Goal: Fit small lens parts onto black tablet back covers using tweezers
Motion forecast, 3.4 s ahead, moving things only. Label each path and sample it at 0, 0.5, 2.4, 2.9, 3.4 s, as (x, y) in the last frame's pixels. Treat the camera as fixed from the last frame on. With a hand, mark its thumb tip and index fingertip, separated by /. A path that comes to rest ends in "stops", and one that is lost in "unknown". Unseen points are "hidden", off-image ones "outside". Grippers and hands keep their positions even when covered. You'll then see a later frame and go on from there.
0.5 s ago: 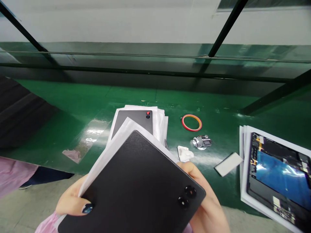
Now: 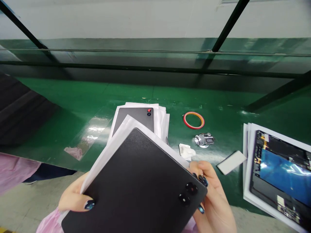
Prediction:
right hand: (194, 173)/(195, 173) (191, 178)/(184, 183) (188, 191)/(202, 196) (192, 188)/(202, 193) (189, 186)/(200, 192)

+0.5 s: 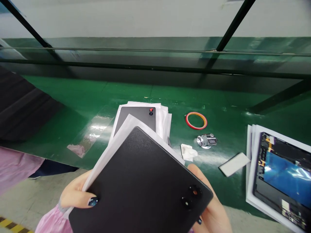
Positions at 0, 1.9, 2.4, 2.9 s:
right hand: (193, 179)/(186, 184) (190, 192)/(205, 198) (195, 190)/(204, 194) (191, 187)/(202, 194)

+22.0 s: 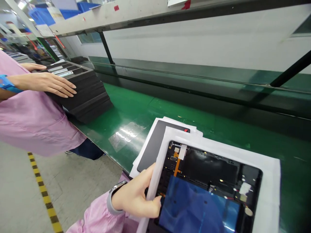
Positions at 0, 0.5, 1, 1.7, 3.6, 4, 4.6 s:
black tablet back cover with white foam sheet: (207, 197) (192, 204) (189, 204) (185, 193) outside stops
black tablet back cover with white foam sheet: (156, 142) (156, 142) (156, 142) hidden (165, 154) (163, 156) (154, 201)
left hand: (167, 202)/(185, 178) (157, 188)/(160, 166) (155, 183)/(160, 168) (162, 174)/(163, 161) (151, 143)/(145, 146) (154, 143)/(152, 140) (134, 178)/(141, 164)

